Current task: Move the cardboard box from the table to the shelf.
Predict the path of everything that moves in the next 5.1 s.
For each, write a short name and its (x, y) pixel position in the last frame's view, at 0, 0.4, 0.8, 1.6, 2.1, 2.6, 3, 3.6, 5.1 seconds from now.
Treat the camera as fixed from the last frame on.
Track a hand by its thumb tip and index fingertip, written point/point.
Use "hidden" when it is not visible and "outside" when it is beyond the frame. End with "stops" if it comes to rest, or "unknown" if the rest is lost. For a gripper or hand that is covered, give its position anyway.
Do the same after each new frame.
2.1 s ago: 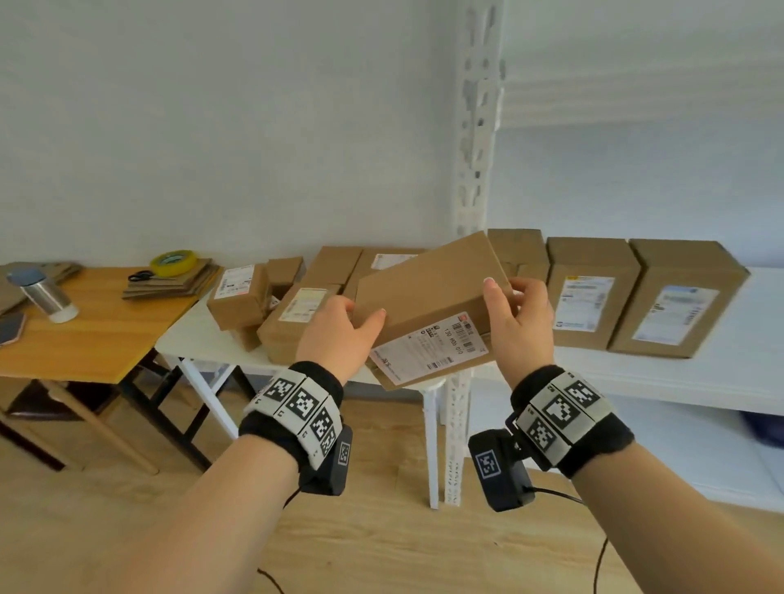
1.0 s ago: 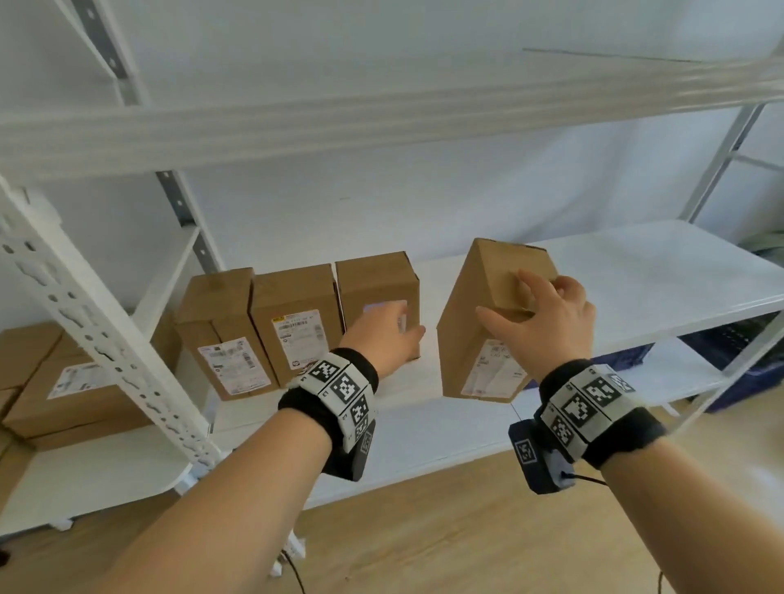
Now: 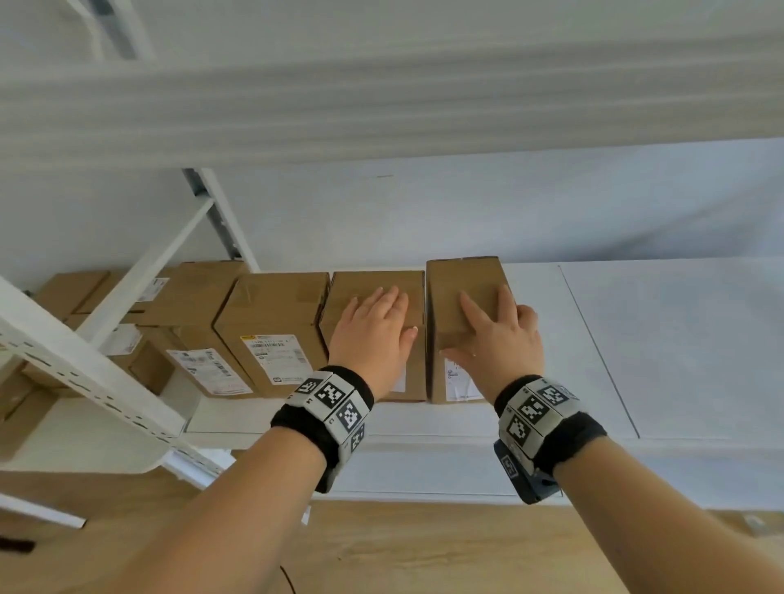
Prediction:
left hand: (414, 320)/(404, 286) (412, 321)/(404, 285) (413, 324)/(405, 285) (411, 331)/(403, 284) (415, 328)/(403, 283) (400, 323)/(398, 288) (269, 387)/(279, 361) outside (49, 354)/(52, 338)
right hand: (442, 346)/(463, 291) (439, 347)/(458, 291) (439, 344)/(457, 291) (440, 343)/(456, 289) (444, 334)/(464, 284) (454, 332)/(465, 277) (341, 374)/(338, 344) outside (86, 358)/(135, 332)

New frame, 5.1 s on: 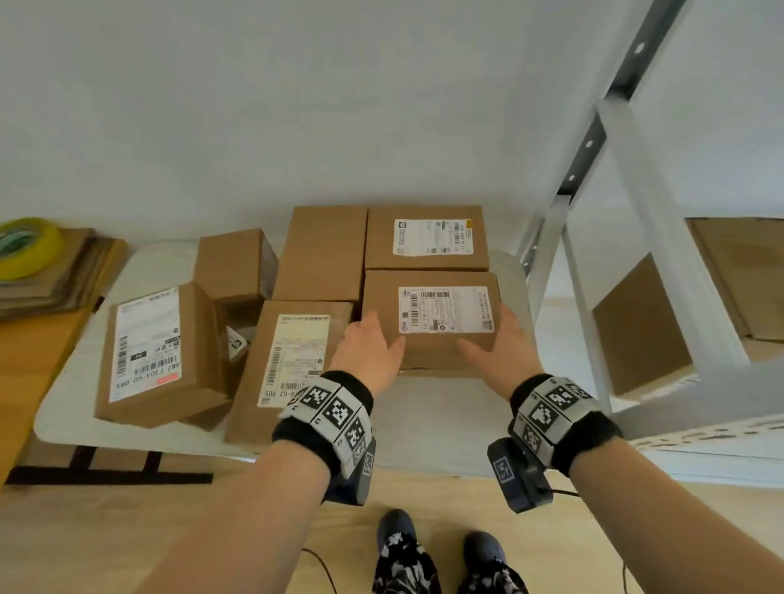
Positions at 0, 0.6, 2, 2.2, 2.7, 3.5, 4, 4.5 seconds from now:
cardboard box with white barcode label: (431, 318) (437, 319) outside outside outside outside outside outside
right hand: (453, 343)/(486, 306) (498, 328)/(529, 294) unknown

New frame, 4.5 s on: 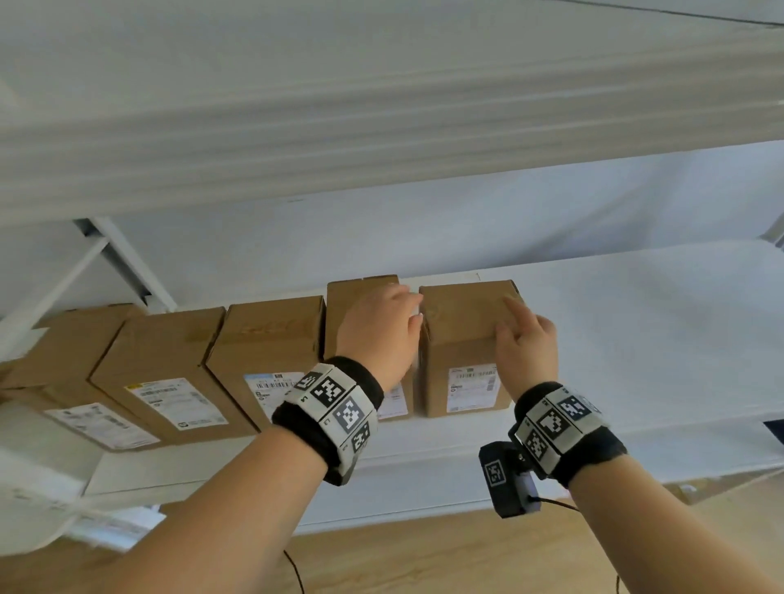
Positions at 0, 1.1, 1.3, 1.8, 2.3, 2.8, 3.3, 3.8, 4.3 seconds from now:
left hand: (417, 306)/(421, 288) (401, 330)/(399, 307) (399, 327)/(399, 307) (402, 324)/(405, 305) (410, 324)/(414, 303) (326, 359)/(334, 338) outside outside outside
right hand: (507, 318)/(506, 291) (490, 318)/(487, 297) (490, 318)/(485, 298) (490, 319)/(483, 299) (484, 317)/(488, 292) (392, 355)/(382, 352) outside outside outside

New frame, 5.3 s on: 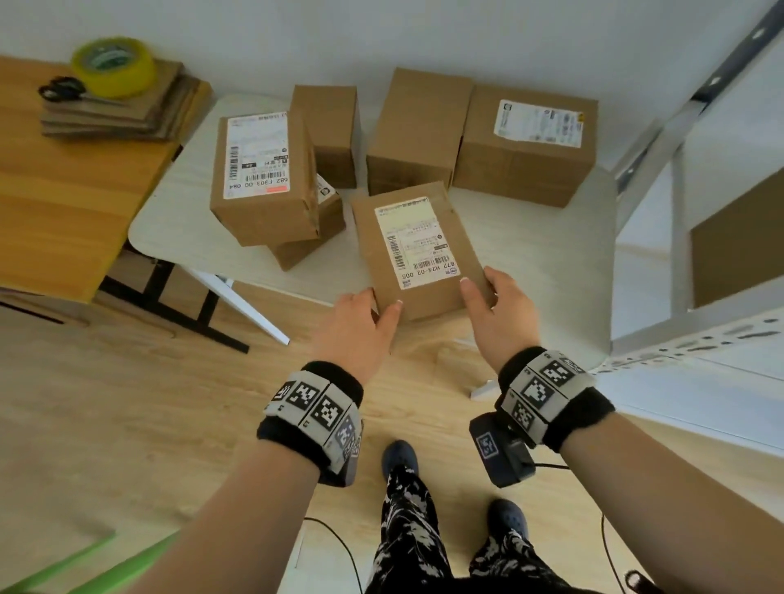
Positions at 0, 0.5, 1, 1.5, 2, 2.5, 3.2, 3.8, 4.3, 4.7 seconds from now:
cardboard box with pale yellow label: (419, 254) (531, 336) (687, 410) outside outside outside outside outside outside outside
left hand: (400, 296)/(387, 305) (546, 399)/(543, 436) (731, 589)/(675, 550) outside outside outside outside outside outside outside
right hand: (465, 278)/(481, 265) (632, 342)/(622, 310) outside outside unknown

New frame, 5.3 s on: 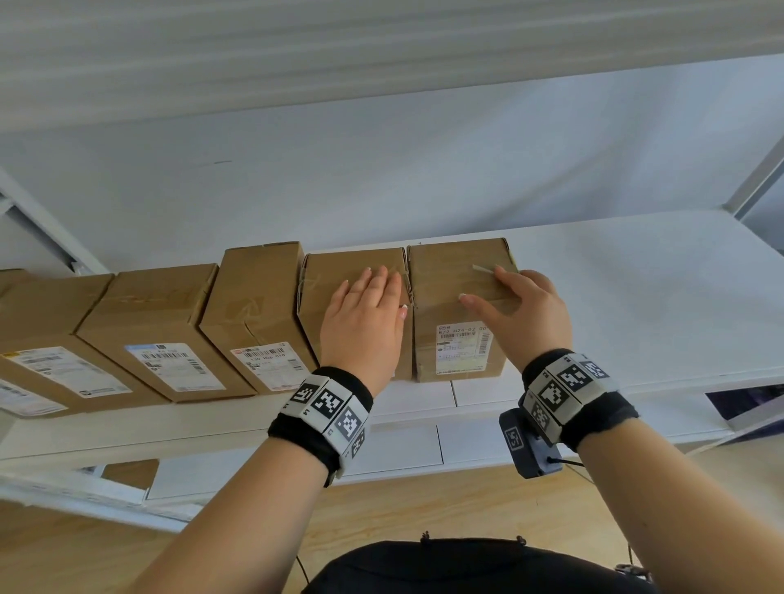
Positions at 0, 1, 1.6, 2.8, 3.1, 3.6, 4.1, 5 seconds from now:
left hand: (399, 301)/(394, 267) (401, 295)/(401, 271) (379, 351)/(379, 323) outside outside outside outside outside
right hand: (465, 292)/(497, 264) (489, 288)/(499, 262) (468, 325)/(454, 309) outside outside outside outside outside

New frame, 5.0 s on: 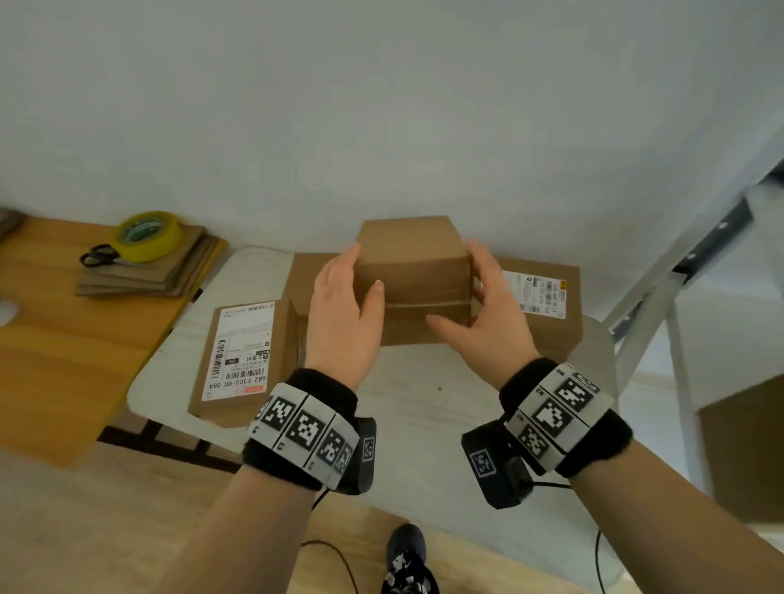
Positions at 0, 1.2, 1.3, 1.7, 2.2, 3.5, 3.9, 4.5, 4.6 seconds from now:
cardboard box with yellow-cornered white label: (413, 279) outside outside outside hidden hidden hidden outside outside
left hand: (376, 278)/(355, 238) outside outside unknown
right hand: (427, 313)/(463, 235) outside outside unknown

